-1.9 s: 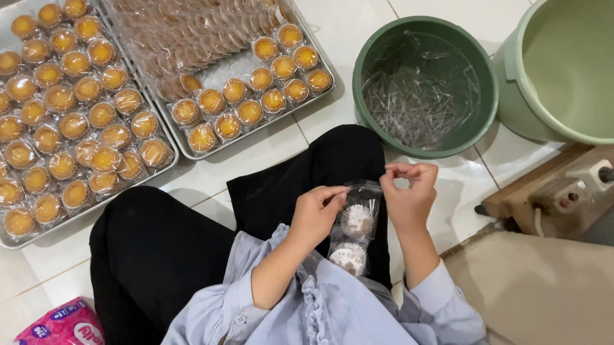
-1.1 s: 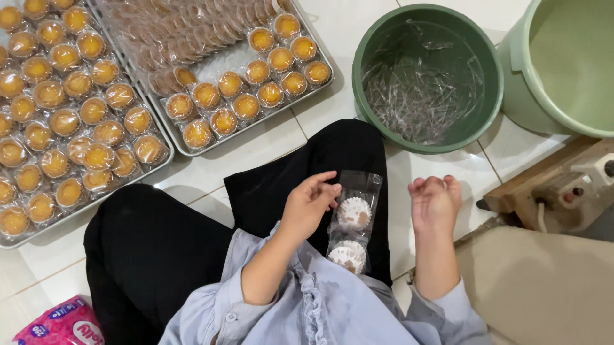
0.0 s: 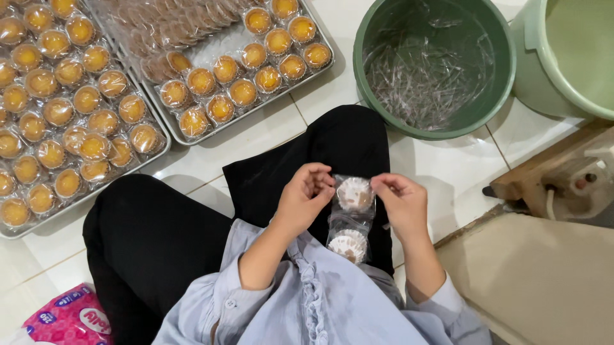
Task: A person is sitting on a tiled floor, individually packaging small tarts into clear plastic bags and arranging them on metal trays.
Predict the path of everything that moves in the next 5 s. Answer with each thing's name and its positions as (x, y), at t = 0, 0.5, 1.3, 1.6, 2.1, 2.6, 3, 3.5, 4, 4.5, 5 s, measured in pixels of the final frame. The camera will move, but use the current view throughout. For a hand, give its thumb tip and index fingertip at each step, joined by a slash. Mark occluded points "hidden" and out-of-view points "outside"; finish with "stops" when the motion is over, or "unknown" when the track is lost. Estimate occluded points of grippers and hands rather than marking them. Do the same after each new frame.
tart in clear bag: (354, 195) (355, 149) (355, 149) (355, 149) (355, 149) (355, 149) hidden hidden hidden hidden hidden
tart in clear bag: (347, 245) (343, 235) (354, 210) (355, 211) (354, 207) (356, 185) (358, 151) stops
tart in clear bag: hidden hidden (350, 241) (350, 241) (350, 241) (350, 241) (349, 236) (342, 234) (352, 231) stops
left hand: (332, 191)/(329, 171) (332, 226)/(334, 221) (340, 196)/(336, 179) (339, 198)/(339, 189) (328, 195)/(339, 198) (313, 194)/(318, 189) (333, 222)/(335, 217) (329, 223)/(343, 214) (335, 218)/(340, 213) (338, 218)/(336, 208) (333, 211)/(339, 209)
right hand: (374, 182)/(374, 176) (348, 224)/(357, 227) (417, 196)/(440, 185) (378, 197)/(391, 185) (378, 196)/(371, 197) (376, 178)/(377, 170) (377, 164)/(395, 149) (345, 212)/(352, 218) (414, 189)/(438, 193) (392, 219)/(398, 213) (372, 214)/(372, 213)

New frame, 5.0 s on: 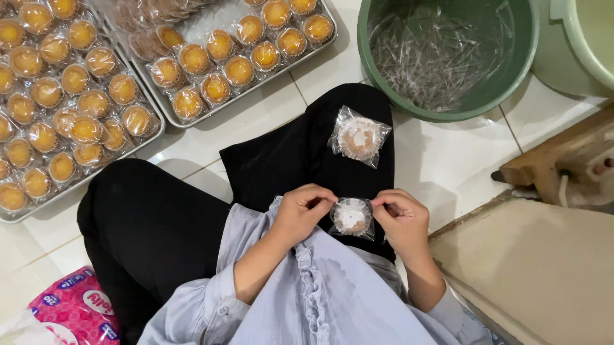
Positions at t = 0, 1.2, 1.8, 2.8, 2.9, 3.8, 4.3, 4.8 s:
tart in clear bag: hidden hidden (343, 150) outside outside (225, 4) stops
tart in clear bag: (360, 137) hidden (329, 144) hidden hidden hidden hidden hidden
tart in clear bag: (352, 217) (360, 137) (314, 139) hidden hidden hidden hidden hidden
tart in clear bag: hidden hidden hidden hidden hidden hidden (147, 12) (298, 160)
left hand: (332, 200)/(338, 198) (350, 130)/(342, 123) (309, 150)/(324, 126) (270, 132)/(274, 134) (267, 131)/(267, 130) (273, 130)/(273, 126) (250, 121)/(257, 121) (296, 163)/(305, 147)
right hand: (373, 203)/(372, 202) (390, 148)/(386, 134) (347, 152)/(362, 127) outside outside (133, 61)/(133, 26) (159, 1)/(161, 3) (320, 133)/(313, 130)

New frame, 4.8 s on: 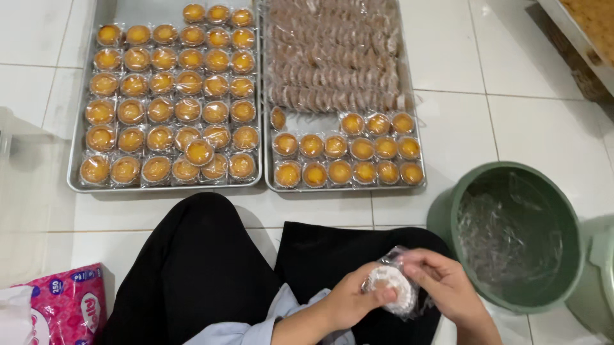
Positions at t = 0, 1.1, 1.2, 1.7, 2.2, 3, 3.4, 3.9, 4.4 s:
tart in clear bag: (389, 287) outside outside outside (414, 336) (413, 333) (434, 275) stops
left hand: (393, 292)/(394, 276) (413, 329)/(409, 317) (416, 327)/(411, 313) (413, 318)/(421, 313) (402, 318)/(403, 303) (397, 314)/(410, 305) outside/(388, 338) outside outside
right hand: (408, 269)/(401, 262) outside outside (425, 312)/(431, 325) outside/(471, 343) (448, 337)/(443, 326) (461, 299)/(477, 292) outside outside

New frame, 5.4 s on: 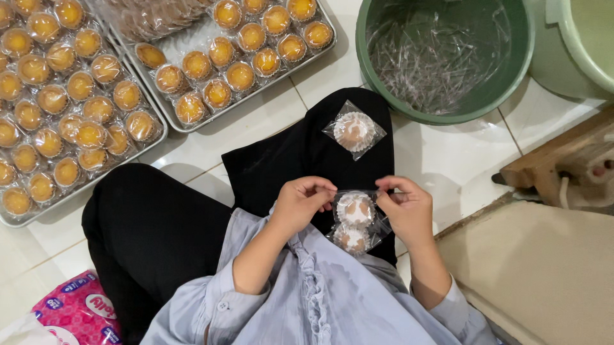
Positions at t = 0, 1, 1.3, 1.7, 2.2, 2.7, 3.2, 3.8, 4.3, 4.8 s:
tart in clear bag: (354, 130) (354, 130) hidden hidden hidden hidden hidden hidden hidden (302, 146)
tart in clear bag: (355, 208) (361, 182) (350, 132) (353, 133) (353, 133) (353, 133) (353, 133) (353, 133) hidden hidden
tart in clear bag: (352, 238) (352, 238) (352, 237) (357, 237) (354, 231) (350, 220) (348, 218) (343, 199) (356, 131) hidden
left hand: (332, 194)/(335, 189) (328, 202)/(327, 180) (350, 217)/(348, 209) (355, 211)/(360, 206) (350, 207)/(358, 202) (333, 210)/(331, 199) (326, 200)/(333, 198) (336, 188)/(329, 173) (349, 128)/(346, 113) (304, 142)/(303, 125)
right hand: (379, 193)/(379, 185) (382, 173)/(382, 169) (382, 130)/(390, 125) (368, 213)/(375, 209) (371, 195)/(387, 210) (396, 211)/(408, 202) (373, 206)/(371, 204) (369, 190)/(370, 185) (385, 146)/(381, 136) (324, 160)/(319, 143)

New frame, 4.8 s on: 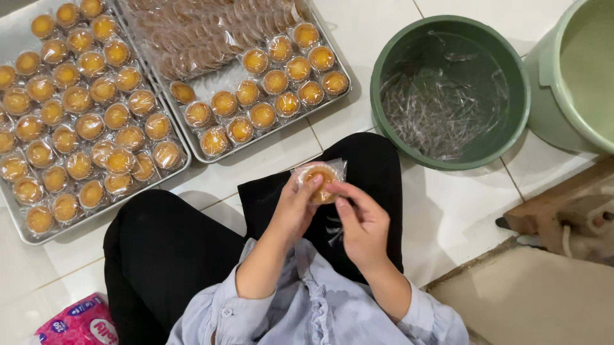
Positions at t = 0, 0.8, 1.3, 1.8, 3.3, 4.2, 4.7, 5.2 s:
tart in clear bag: (319, 182) (303, 219) (298, 217) (300, 219) (302, 216) (301, 213) (302, 213) (307, 212)
left hand: (322, 179)/(320, 163) (305, 210)/(310, 198) (300, 210)/(303, 197) (303, 209)/(306, 197) (304, 207)/(307, 195) stops
right hand: (342, 197)/(338, 182) (492, 106)/(450, 115) (425, 111)/(429, 93) (445, 108)/(443, 96) (434, 120)/(429, 102) (428, 187)/(431, 186) (411, 197)/(404, 196) (439, 132)/(460, 101)

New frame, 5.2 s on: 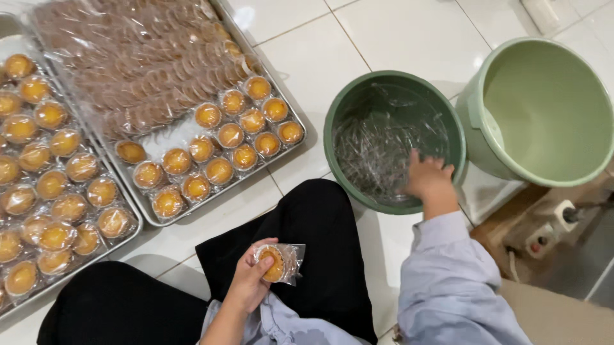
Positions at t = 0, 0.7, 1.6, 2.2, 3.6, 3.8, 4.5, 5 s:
tart in clear bag: (273, 263) (206, 206) (174, 127) (176, 127) (176, 127) (176, 127) (176, 127) hidden
tart in clear bag: (248, 65) (248, 65) (248, 65) (248, 65) (244, 63) (224, 40) hidden hidden
tart in clear bag: (129, 151) (129, 151) (129, 151) (129, 151) (129, 151) (129, 151) (126, 149) (138, 121)
left hand: (272, 258)/(274, 241) (197, 206)/(195, 197) (255, 211)/(257, 208) (246, 207)/(251, 206) (237, 207)/(245, 207) (237, 207)/(245, 206) (241, 211)/(247, 209) (232, 208)/(242, 203)
right hand: (391, 173)/(406, 142) (202, 210)/(215, 174) (169, 125)/(170, 113) (195, 120)/(191, 102) (241, 58)/(235, 56) (226, 38)/(218, 37) (98, 163)/(101, 152) (133, 119)/(134, 113)

